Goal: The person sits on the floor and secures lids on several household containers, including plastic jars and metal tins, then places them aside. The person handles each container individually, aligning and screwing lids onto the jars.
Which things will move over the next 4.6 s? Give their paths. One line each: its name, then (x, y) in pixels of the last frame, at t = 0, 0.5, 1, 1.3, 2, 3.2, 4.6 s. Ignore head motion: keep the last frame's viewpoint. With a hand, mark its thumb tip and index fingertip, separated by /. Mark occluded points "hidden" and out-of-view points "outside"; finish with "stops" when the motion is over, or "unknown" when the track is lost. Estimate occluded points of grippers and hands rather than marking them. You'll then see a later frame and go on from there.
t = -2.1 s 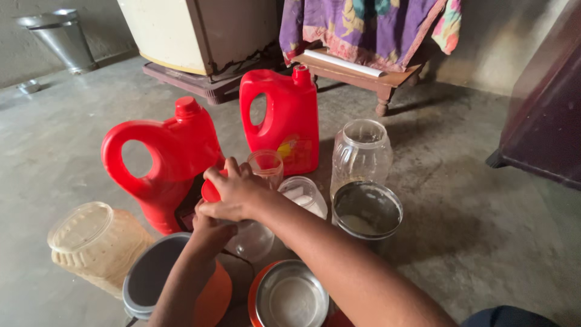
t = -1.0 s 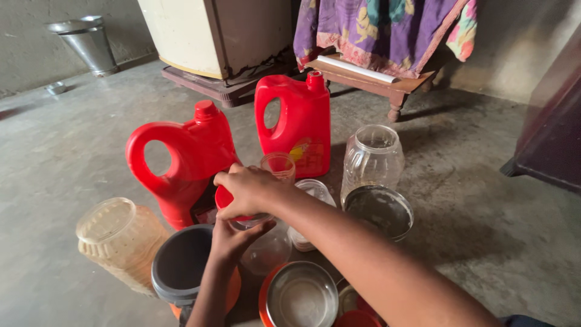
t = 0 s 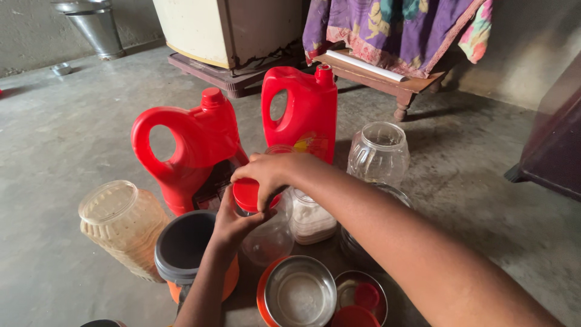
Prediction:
right hand: (267, 213)/(234, 180) (253, 219)/(223, 179) (246, 206)/(239, 160) (228, 197)/(253, 176) (232, 201)/(242, 163) (255, 202)/(242, 167) (241, 212)/(234, 178)

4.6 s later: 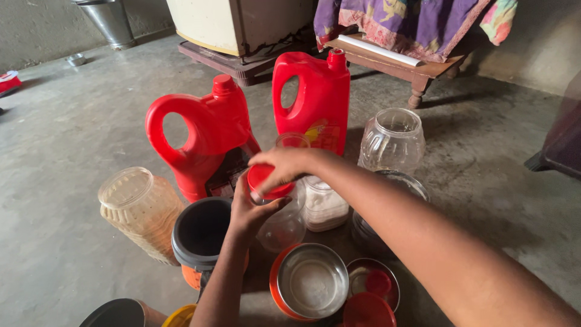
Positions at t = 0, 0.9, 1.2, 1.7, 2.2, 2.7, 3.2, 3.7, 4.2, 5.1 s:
left hand: (284, 201)/(262, 168) (286, 201)/(249, 165) (289, 201)/(258, 163) (288, 205)/(252, 164) (278, 207)/(256, 166) (280, 203)/(260, 163) (278, 203)/(260, 165) (283, 200)/(261, 162) (290, 200)/(251, 159) (283, 209)/(256, 166)
right hand: (254, 200)/(247, 166) (259, 195)/(258, 164) (266, 209)/(240, 172) (248, 200)/(265, 157) (266, 208)/(240, 185) (272, 199)/(252, 170) (271, 200)/(248, 174) (256, 195)/(253, 163) (268, 202)/(251, 166) (270, 204)/(254, 171)

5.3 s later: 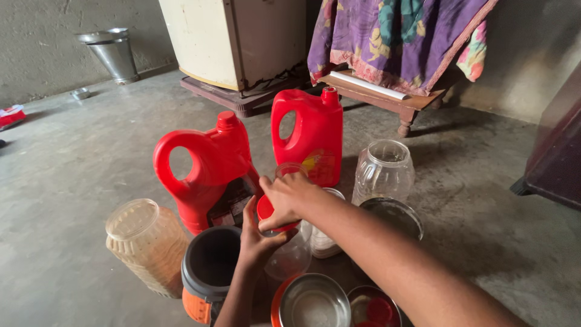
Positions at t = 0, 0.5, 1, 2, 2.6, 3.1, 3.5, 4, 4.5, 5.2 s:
red jar lid: (277, 213) (280, 214) (275, 210) (286, 206) (284, 210) (279, 207) (281, 208) (289, 211) (290, 210) (328, 171)
large empty clear plastic jar: (285, 250) (289, 252) (286, 250) (293, 250) (294, 254) (288, 258) (288, 259) (293, 255) (295, 254) (292, 204)
left hand: (288, 237)/(258, 197) (292, 235)/(260, 194) (286, 237)/(258, 197) (303, 243)/(269, 200) (301, 243)/(270, 202) (300, 235)/(269, 206) (302, 233)/(268, 207) (305, 243)/(271, 205) (308, 244)/(267, 206) (329, 203)/(277, 151)
right hand: (269, 229)/(271, 181) (277, 234)/(263, 193) (265, 229)/(280, 191) (269, 229)/(271, 185) (275, 230)/(274, 190) (266, 219)/(277, 190) (265, 215)/(283, 185) (279, 236)/(291, 186) (280, 237)/(291, 184) (309, 213)/(325, 124)

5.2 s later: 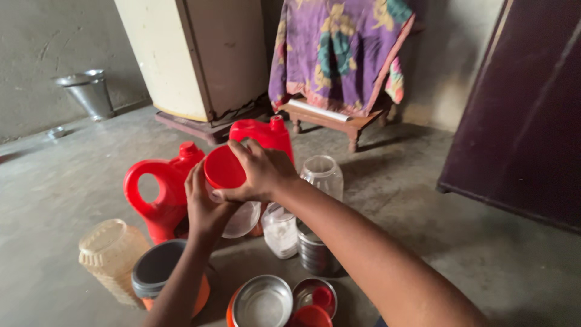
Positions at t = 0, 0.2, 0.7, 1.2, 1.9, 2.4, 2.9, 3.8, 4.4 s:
red jar lid: (226, 168) (243, 147) (300, 130) (402, 131) (450, 152) (430, 178) (430, 175) (410, 178) (410, 178)
large empty clear plastic jar: (234, 207) (252, 198) (292, 193) (391, 181) (434, 195) (416, 216) (408, 209) stops
left hand: (244, 196)/(203, 160) (263, 180)/(226, 143) (316, 160)/(288, 124) (404, 157)/(367, 115) (451, 179)/(449, 152) (415, 205)/(425, 174) (414, 203)/(424, 172) (351, 178)/(360, 149) (263, 237)/(267, 210)
right hand: (221, 199)/(236, 140) (237, 181)/(253, 120) (292, 159)/(309, 102) (399, 154)/(401, 112) (445, 169)/(461, 151) (434, 209)/(435, 177) (428, 207)/(436, 170) (390, 178)/(401, 142) (299, 280)/(309, 274)

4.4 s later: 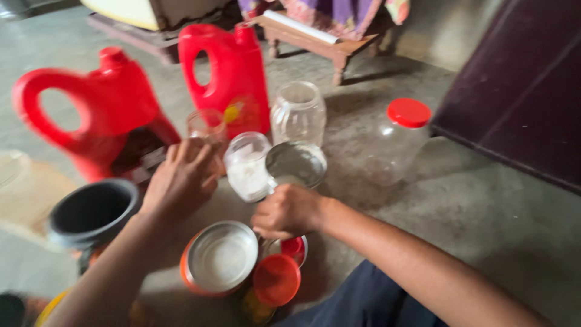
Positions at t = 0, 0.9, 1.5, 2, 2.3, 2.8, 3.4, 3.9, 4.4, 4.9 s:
translucent white lid: (223, 260) (223, 260) (223, 260) (218, 249) (200, 235) (213, 219) (222, 142) (268, 120) (254, 132) (245, 138)
small clear jar of white powder: (249, 167) (249, 167) (249, 167) (249, 167) (249, 167) (249, 167) (249, 167) (249, 167) (248, 167) (240, 183)
left hand: (214, 179)/(219, 144) (193, 299)/(192, 269) (216, 293)/(197, 257) (198, 260)/(187, 235) (187, 254)/(174, 223) (208, 258)/(181, 216) (207, 193)/(151, 149) (251, 154)/(241, 141) (248, 160)/(233, 154) (236, 178)/(226, 175)
right hand: (258, 231)/(270, 224) (221, 273)/(223, 255) (232, 246)/(224, 234) (224, 228)/(230, 230) (218, 216)/(210, 227) (231, 180)/(188, 212) (210, 109)/(198, 131) (270, 94)/(267, 98) (248, 113)/(251, 113) (237, 127)/(251, 111)

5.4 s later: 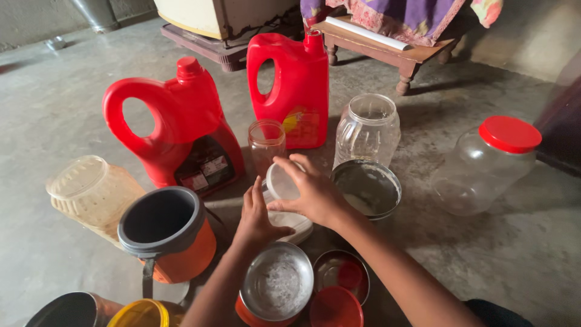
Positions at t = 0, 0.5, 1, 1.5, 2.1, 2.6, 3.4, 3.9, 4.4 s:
translucent white lid: (285, 181) (281, 189) (278, 192) (279, 191) (277, 190) (278, 194) (278, 191) (279, 185) (277, 191)
left hand: (294, 233)/(257, 174) (299, 227)/(261, 185) (298, 227)/(260, 189) (300, 229)/(261, 192) (297, 231)/(256, 197) (298, 232)/(259, 196) (296, 233)/(258, 196) (275, 236)/(259, 204) (271, 253)/(263, 213)
right hand: (272, 209)/(279, 160) (271, 215)/(266, 185) (280, 211)/(269, 185) (282, 215)/(267, 188) (261, 190)/(289, 179) (286, 221)/(259, 189) (275, 218)/(263, 174) (262, 197)/(276, 151) (261, 207)/(293, 157)

